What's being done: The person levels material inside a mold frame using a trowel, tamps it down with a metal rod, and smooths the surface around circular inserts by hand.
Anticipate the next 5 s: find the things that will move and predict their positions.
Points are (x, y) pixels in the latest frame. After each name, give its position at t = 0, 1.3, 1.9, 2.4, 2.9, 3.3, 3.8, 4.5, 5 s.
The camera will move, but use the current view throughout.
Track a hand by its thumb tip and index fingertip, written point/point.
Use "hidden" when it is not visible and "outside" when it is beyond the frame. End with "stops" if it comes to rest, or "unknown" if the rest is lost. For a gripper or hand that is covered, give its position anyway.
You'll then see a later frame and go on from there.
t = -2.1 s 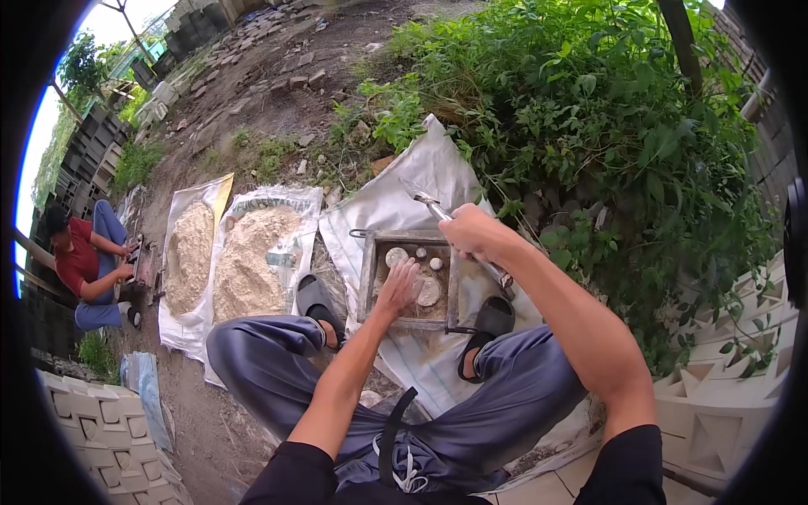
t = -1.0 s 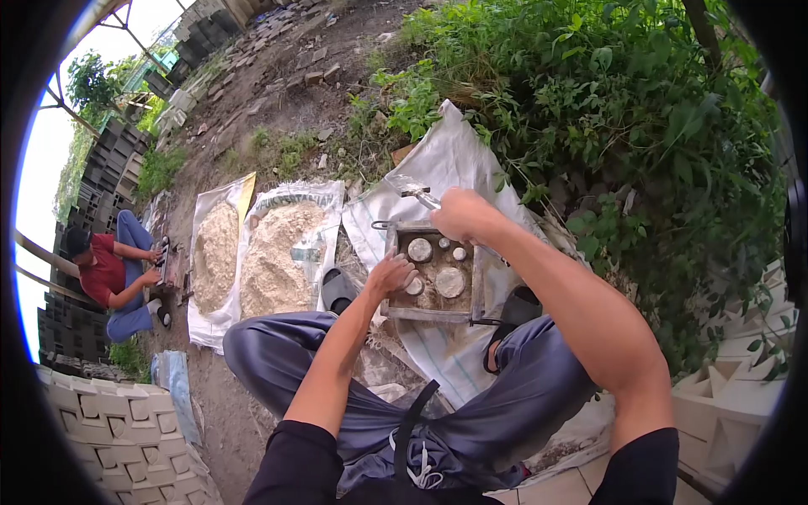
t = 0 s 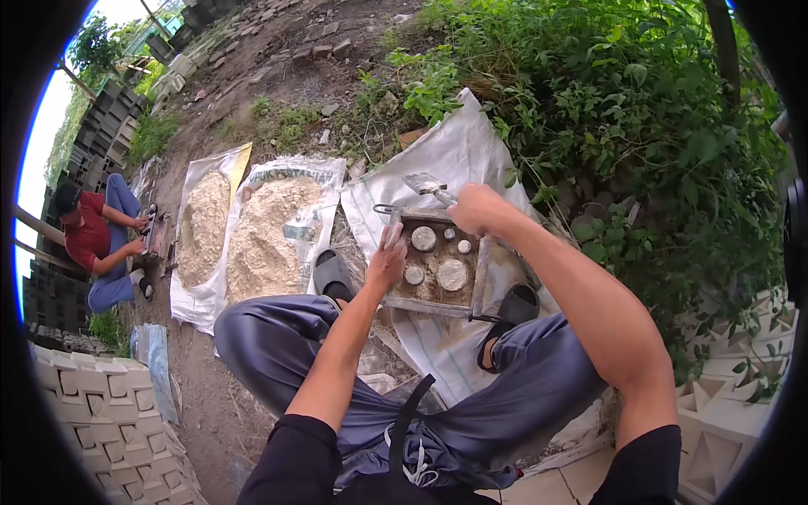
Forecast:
metal hammer-shaped tamper: (460, 208) (470, 204) (469, 201) (446, 229) (443, 235) (414, 207) (377, 187) (390, 201) (398, 198)
left hand: (401, 259)/(404, 248) (434, 257)/(435, 251) (409, 246)/(407, 245) (400, 270)/(394, 259) (393, 276)/(396, 263) (384, 257)/(388, 264) stops
right hand: (465, 216)/(470, 219) (479, 229)/(475, 219) (483, 223)/(480, 214) (471, 246)/(470, 241) (470, 239)/(469, 239) (422, 194)/(433, 192) (367, 154)/(378, 178) (383, 177)/(390, 201) (393, 173)/(400, 194)

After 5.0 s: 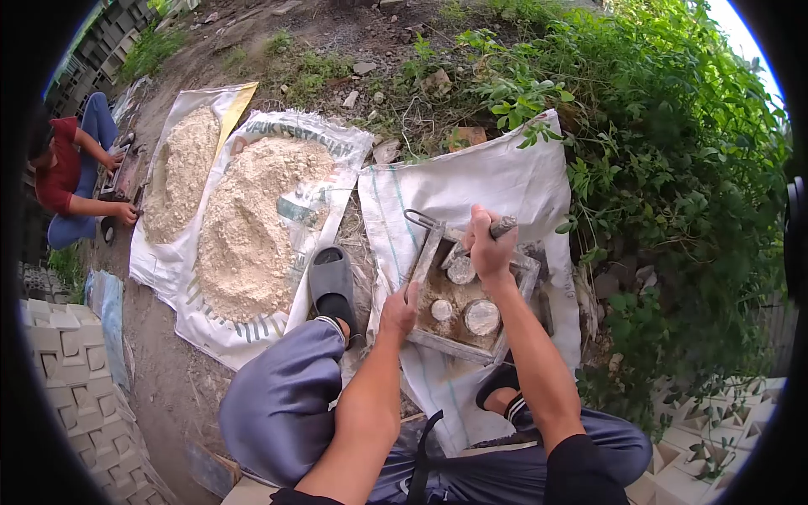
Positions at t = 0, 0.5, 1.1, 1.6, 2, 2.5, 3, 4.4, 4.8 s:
metal hammer-shaped tamper: (477, 241) (473, 243) (472, 269) (459, 294) (454, 327) (461, 339) (470, 293) (464, 260) (471, 258)
right hand: (478, 206)/(480, 237) (474, 213)/(471, 241) (473, 240)/(469, 271) (454, 280)/(456, 300) (458, 307)/(455, 332) (454, 322)/(450, 338) (475, 269)/(469, 297) (454, 239)/(463, 256) (463, 234)/(467, 254)

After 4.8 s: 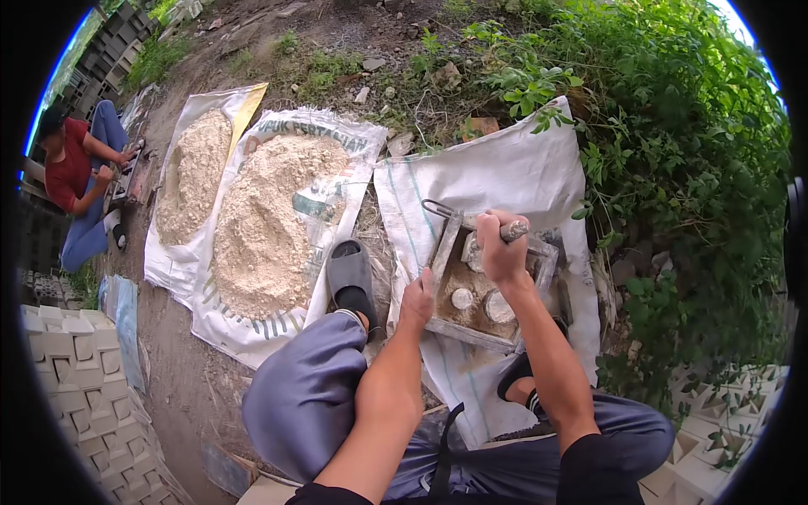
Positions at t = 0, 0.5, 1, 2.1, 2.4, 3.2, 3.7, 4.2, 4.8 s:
metal hammer-shaped tamper: (492, 240) (487, 256) (473, 271) (485, 315) (499, 299) (502, 234) (487, 240) (491, 242) (500, 238)
right hand: (483, 217)/(488, 237) (477, 234)/(484, 256) (465, 246)/(475, 271) (488, 302)/(483, 319) (498, 278)/(494, 298) (494, 210)/(495, 228) (479, 216)/(484, 234) (481, 220)/(484, 238) (479, 205)/(482, 223)

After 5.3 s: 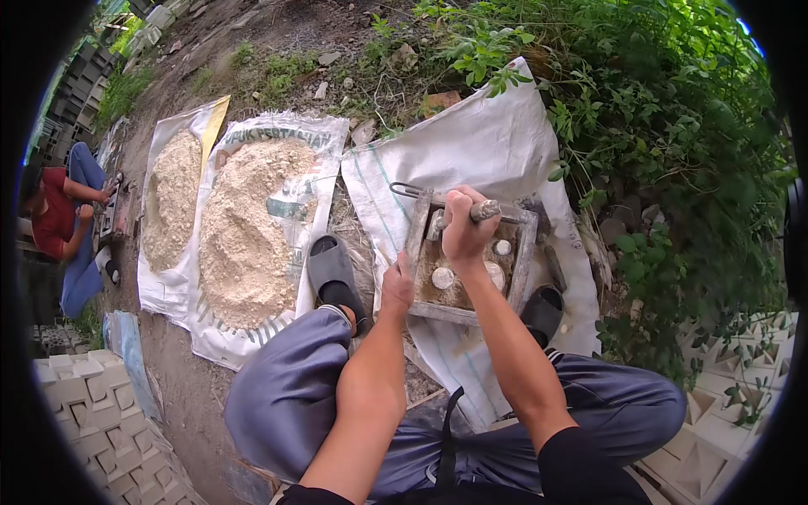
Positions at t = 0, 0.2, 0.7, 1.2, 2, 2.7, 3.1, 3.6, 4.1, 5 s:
metal hammer-shaped tamper: (460, 217) (461, 223) (448, 251) (449, 277) (456, 292) (433, 295) (445, 309) (447, 309) (433, 320) (426, 309)
right hand: (449, 194)/(452, 212) (453, 202)/(455, 226) (436, 229)/(436, 253) (447, 255)/(442, 278) (448, 272)/(447, 294) (420, 280)/(423, 296) (435, 299)/(434, 312) (430, 297)/(434, 312) (418, 310)/(419, 320) (419, 293)/(425, 313)

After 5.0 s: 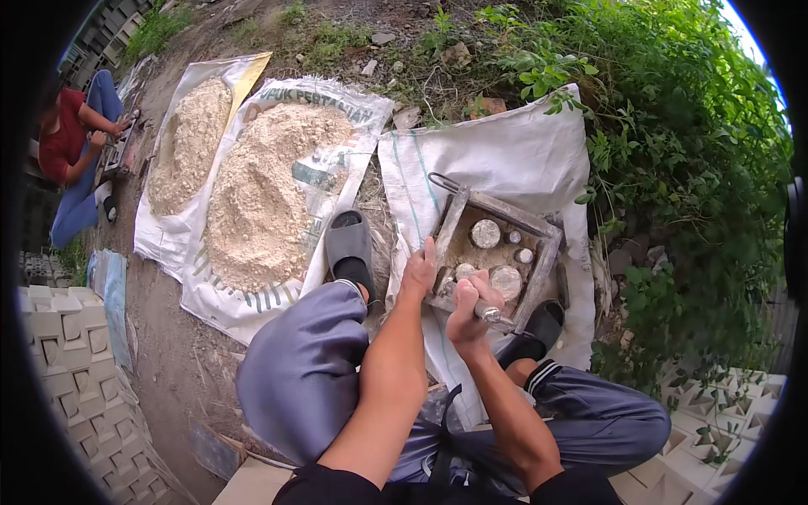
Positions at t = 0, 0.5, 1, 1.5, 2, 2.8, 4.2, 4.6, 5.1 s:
metal hammer-shaped tamper: (467, 298) (470, 300) (483, 288) (486, 289) (480, 291) (473, 293) (477, 299) (465, 293) (469, 296)
right hand: (465, 281)/(463, 301) (466, 282)/(464, 302) (472, 267)/(469, 285) (474, 269)/(471, 287) (476, 276)/(474, 296) (466, 279)/(464, 296) (468, 278)/(465, 298) (463, 276)/(462, 291) (468, 281)/(467, 296)

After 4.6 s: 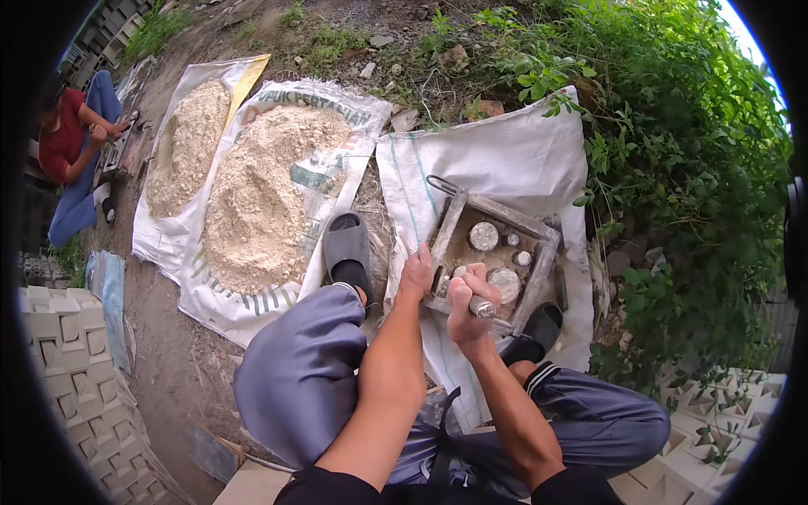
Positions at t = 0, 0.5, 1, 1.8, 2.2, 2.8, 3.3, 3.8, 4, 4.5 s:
metal hammer-shaped tamper: (463, 295) (467, 299) (475, 297) (482, 281) (591, 313) (555, 326) (538, 318) (515, 294) (511, 303) (520, 329)
left hand: (424, 245)/(424, 251) (424, 242)/(425, 251) (424, 241)/(426, 250) (422, 242)/(426, 253) (423, 243)/(418, 250) (546, 195)/(528, 176) (532, 263)/(524, 252) (514, 262)/(505, 256) (513, 263)/(503, 255) (543, 259)/(532, 245)
right hand: (461, 279)/(460, 294) (467, 284)/(465, 299) (468, 284)/(465, 296) (480, 261)/(479, 283) (591, 282)/(593, 318) (567, 288)/(539, 312) (533, 300)/(531, 324) (519, 281)/(516, 301) (510, 291)/(508, 304) (517, 311)/(507, 330)

